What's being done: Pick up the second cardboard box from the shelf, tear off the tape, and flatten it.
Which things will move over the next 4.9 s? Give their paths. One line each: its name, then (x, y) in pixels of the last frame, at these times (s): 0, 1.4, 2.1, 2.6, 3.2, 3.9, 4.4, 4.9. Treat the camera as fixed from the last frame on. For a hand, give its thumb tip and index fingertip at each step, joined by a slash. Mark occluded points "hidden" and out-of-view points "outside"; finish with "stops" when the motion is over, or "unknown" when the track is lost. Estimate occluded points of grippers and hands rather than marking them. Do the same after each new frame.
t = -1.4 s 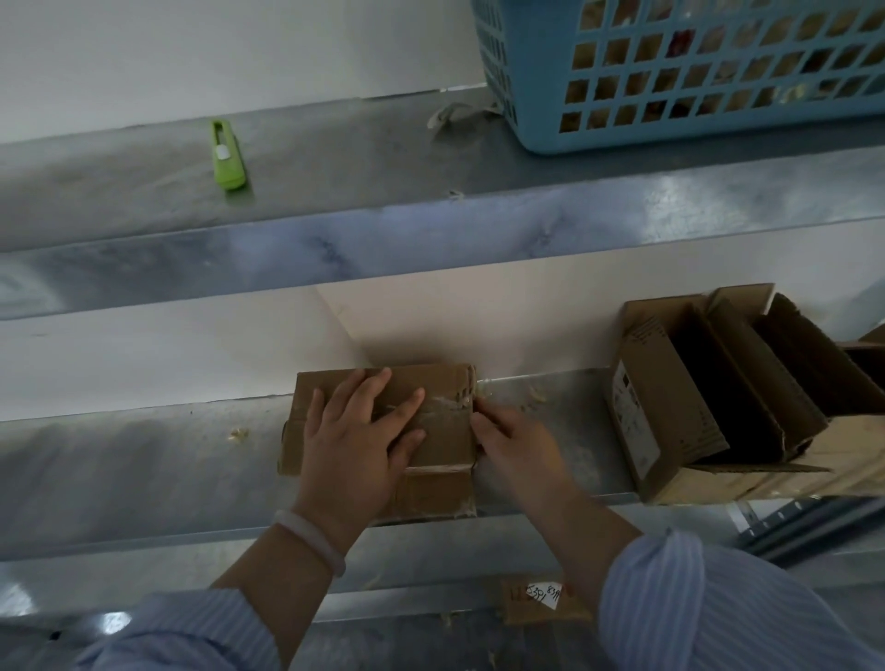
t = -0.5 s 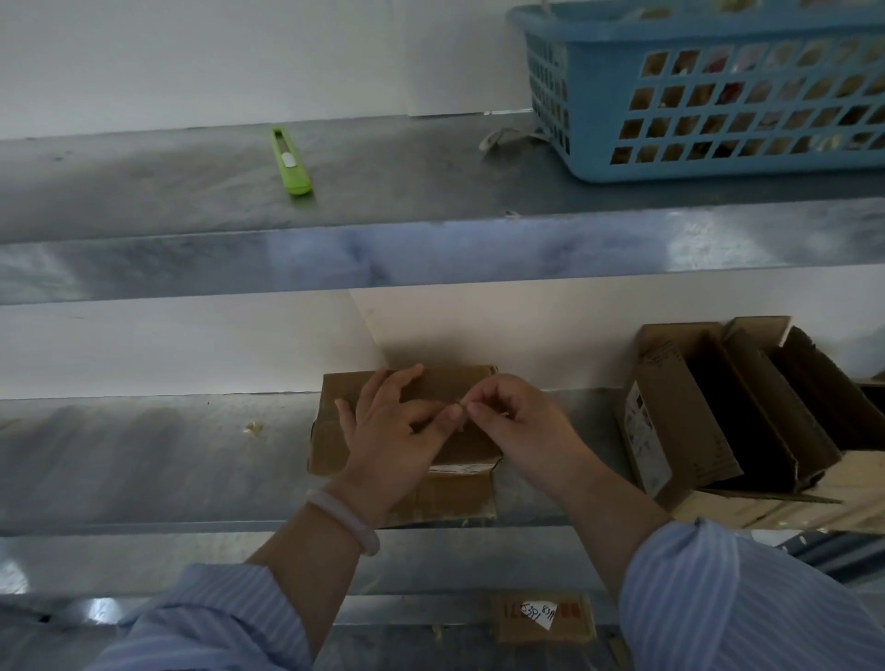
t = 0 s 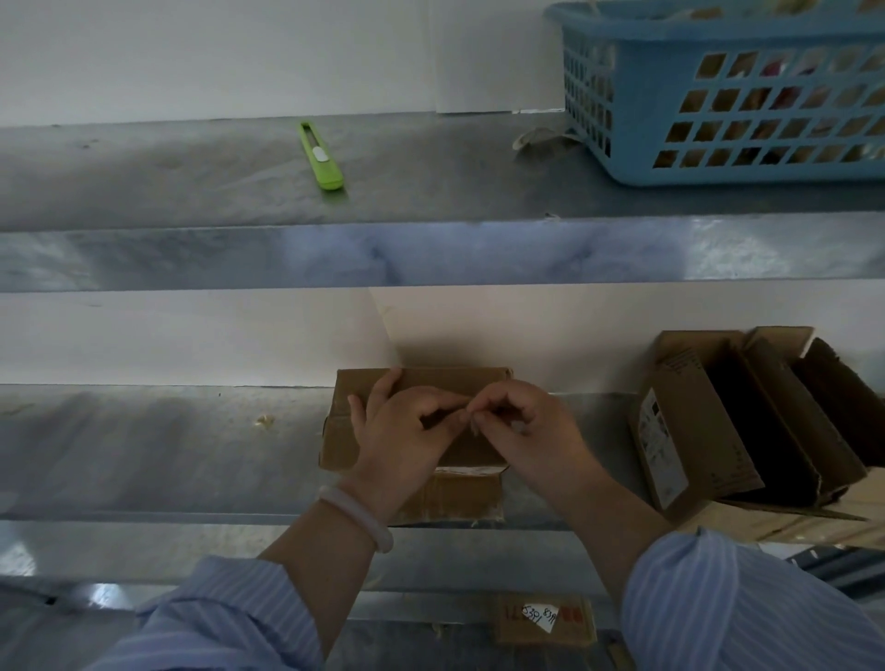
small cardboard box with torn label: (425, 443) (419, 436) (411, 474) (407, 476) (408, 477) (401, 477) stops
crumpled strip of clear tape: (467, 411) (409, 393) (401, 429) (396, 434) (389, 439) (367, 428) (347, 428) (355, 434)
left hand: (466, 401)/(472, 399) (405, 389)/(403, 390) (405, 428)/(400, 422) (368, 429)/(374, 429) (393, 434)/(380, 427) (367, 428)/(359, 399) (339, 429)/(335, 433) (372, 432)/(361, 424)
right hand: (475, 414)/(468, 415) (457, 461)/(460, 406) (423, 497)/(426, 434) stops

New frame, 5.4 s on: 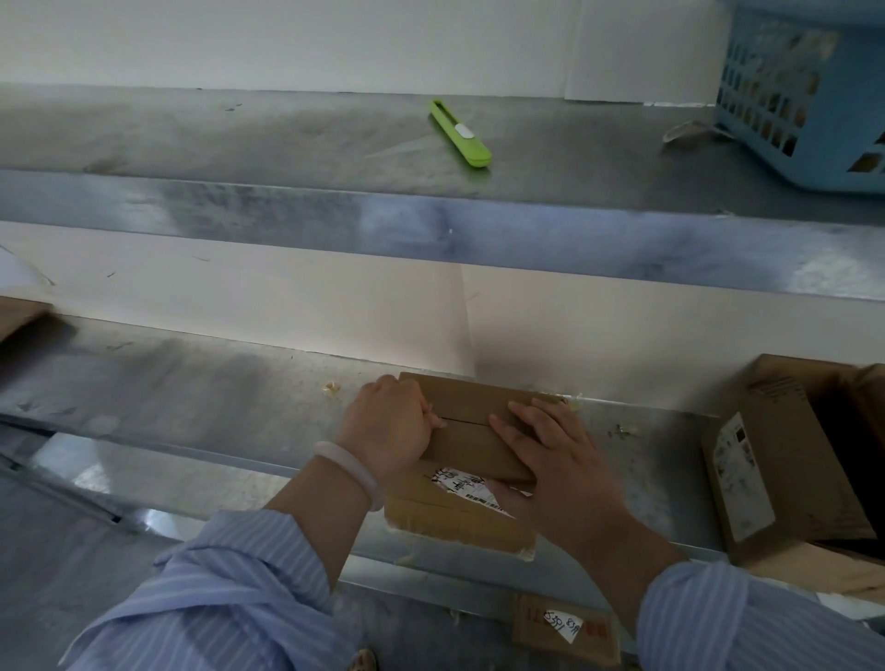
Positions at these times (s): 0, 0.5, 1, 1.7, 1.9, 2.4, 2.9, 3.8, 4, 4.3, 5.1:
crumpled strip of clear tape: (433, 415) (391, 402) (395, 402) (384, 407) (384, 407) (376, 408) (380, 409) (355, 426) (326, 386) (338, 366) (323, 373)
left hand: (441, 410)/(423, 411) (380, 398)/(379, 404) (397, 397)/(390, 399) (376, 417)/(390, 412) (374, 409)/(390, 410) (380, 426)/(380, 427) (380, 418)/(388, 416) (360, 425)/(346, 430) (322, 386)/(327, 389) (331, 370)/(329, 377) (339, 372)/(327, 358)

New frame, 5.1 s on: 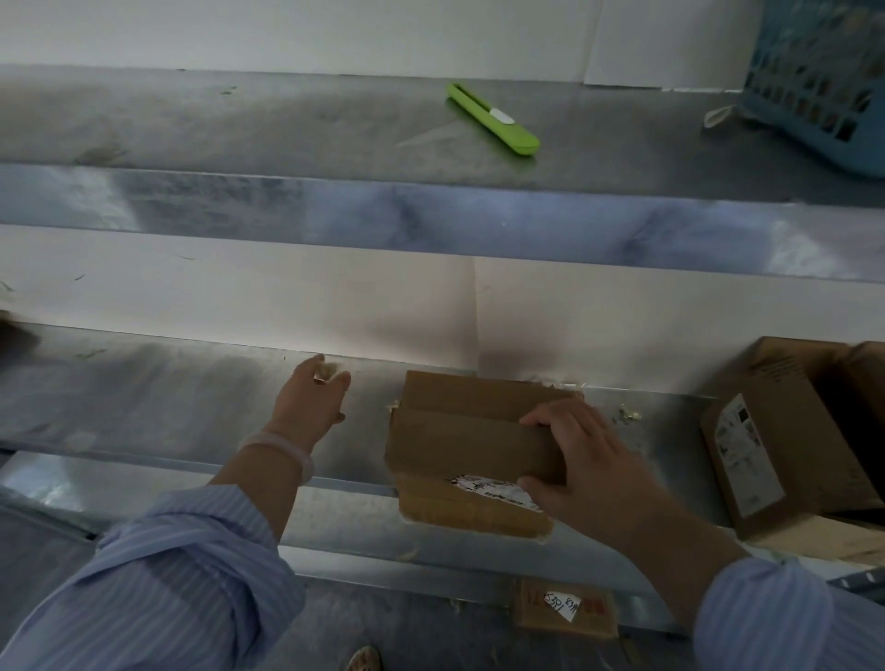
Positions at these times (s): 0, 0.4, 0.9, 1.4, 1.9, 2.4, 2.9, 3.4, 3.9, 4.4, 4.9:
small cardboard box with torn label: (478, 450) (481, 449) (490, 444) (498, 446) (498, 449) (532, 429) (525, 495) (545, 471) (550, 419) (579, 447) (549, 561)
crumpled strip of clear tape: (325, 374) hidden hidden hidden hidden hidden hidden hidden hidden hidden (401, 411)
left hand: (343, 373)/(327, 358) (347, 360)/(349, 355) (425, 452)/(433, 369) (475, 452)/(427, 364) (458, 462)/(434, 369) (391, 477)/(441, 383) (450, 508)/(431, 443) (493, 520)/(416, 392) (492, 474)/(448, 367) (499, 459)/(446, 336) (501, 515)/(450, 439)
right hand: (521, 479)/(526, 423) (529, 478)/(535, 435) (527, 476)/(537, 469) (556, 417)/(560, 447) (536, 452)/(572, 423) (640, 442)/(612, 401) (583, 528)/(609, 483) (617, 524)/(638, 456) (724, 380)/(681, 373) (702, 388)/(687, 380) (621, 503)/(637, 494)

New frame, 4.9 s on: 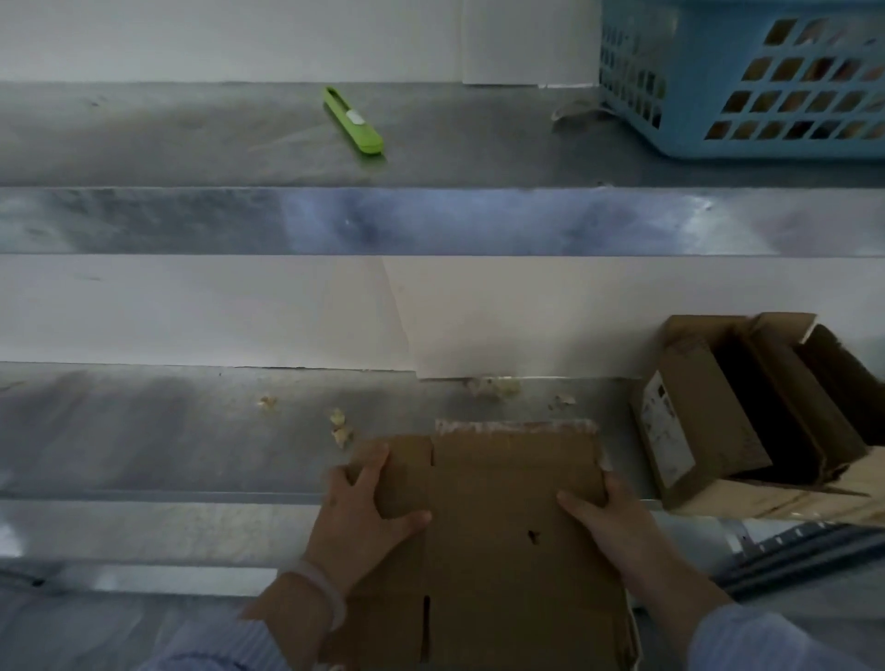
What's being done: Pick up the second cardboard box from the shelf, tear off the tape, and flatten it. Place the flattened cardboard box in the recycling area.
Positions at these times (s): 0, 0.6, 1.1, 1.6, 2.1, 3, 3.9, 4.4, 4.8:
small cardboard box with torn label: (484, 551) (483, 494) (480, 493) (479, 500) (436, 517) outside outside outside outside
left hand: (432, 510)/(384, 440) (439, 470)/(412, 416) (461, 487)/(444, 439) (402, 499)/(379, 460) (347, 517)/(307, 474) outside outside outside outside
right hand: (550, 486)/(570, 477) (543, 462)/(589, 428) (510, 486)/(525, 433) (568, 492)/(591, 464) (546, 500)/(566, 491) outside outside outside outside

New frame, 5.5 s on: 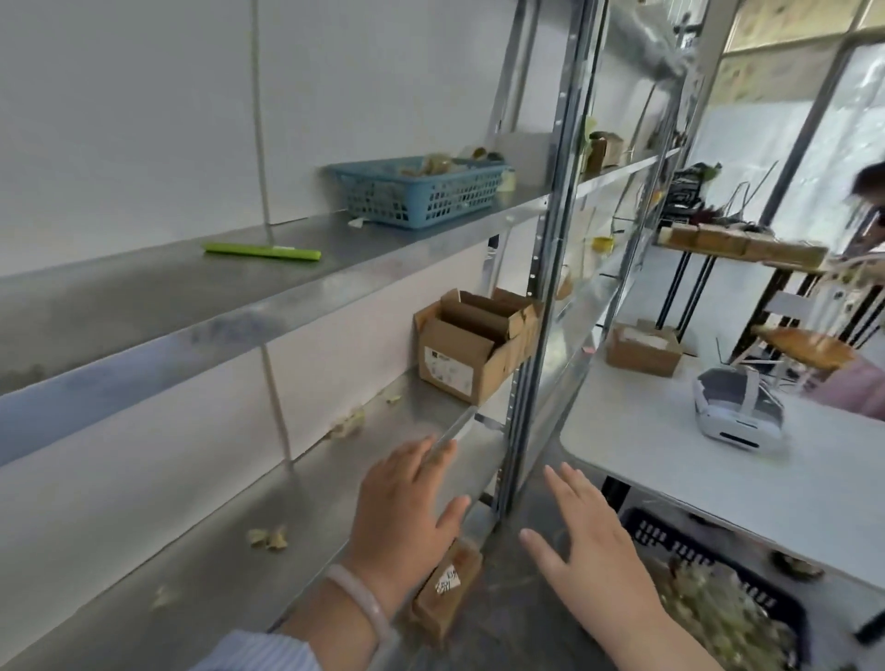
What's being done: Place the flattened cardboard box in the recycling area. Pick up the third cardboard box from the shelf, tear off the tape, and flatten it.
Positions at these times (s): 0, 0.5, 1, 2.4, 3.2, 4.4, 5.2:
cardboard box with white label, marked 10: (463, 354) (463, 354) (458, 346) (422, 392) (408, 389) (374, 427) (376, 426)
left hand: (464, 495)/(452, 446) (498, 372)/(485, 345) (505, 339)/(473, 324) (400, 386)/(352, 401) (425, 389)/(396, 384) (368, 446)/(361, 448) (360, 452)/(363, 451)
right hand: (522, 523)/(549, 456) (517, 385)/(532, 351) (512, 352)/(507, 337) (447, 347)/(431, 342) (452, 367)/(450, 353) (394, 416)/(365, 396) (398, 413)/(369, 399)

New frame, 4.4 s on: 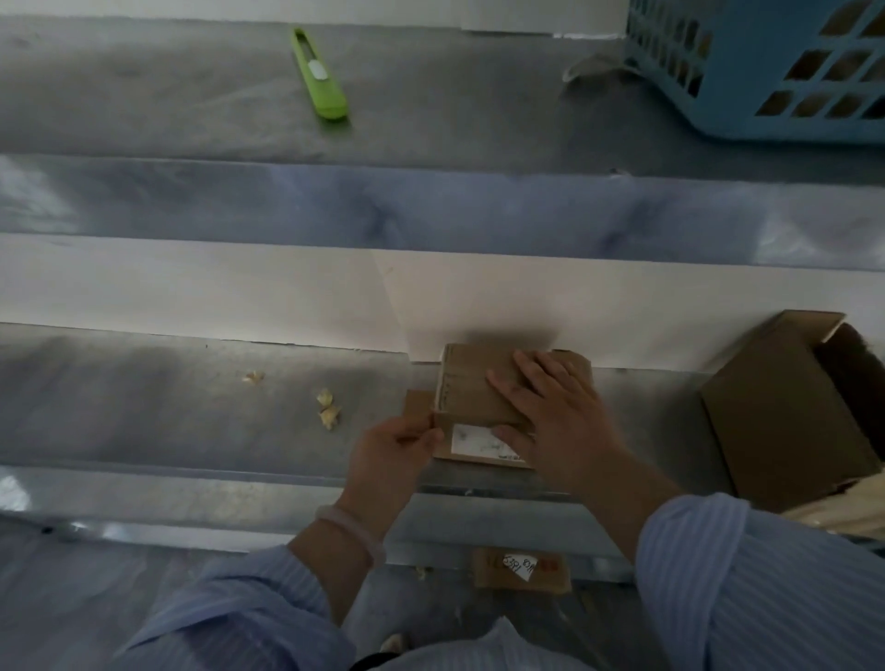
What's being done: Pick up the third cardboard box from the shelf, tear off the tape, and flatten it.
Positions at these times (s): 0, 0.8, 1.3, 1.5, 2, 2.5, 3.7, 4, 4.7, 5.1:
left hand: (436, 427)/(436, 420) (425, 424)/(425, 427) (424, 416)/(425, 428) (420, 393)/(410, 399) (439, 391)/(443, 378) (413, 360)/(418, 366) (419, 371)/(425, 375) (419, 364)/(425, 369) (442, 370)/(447, 371) (429, 357)/(432, 373)

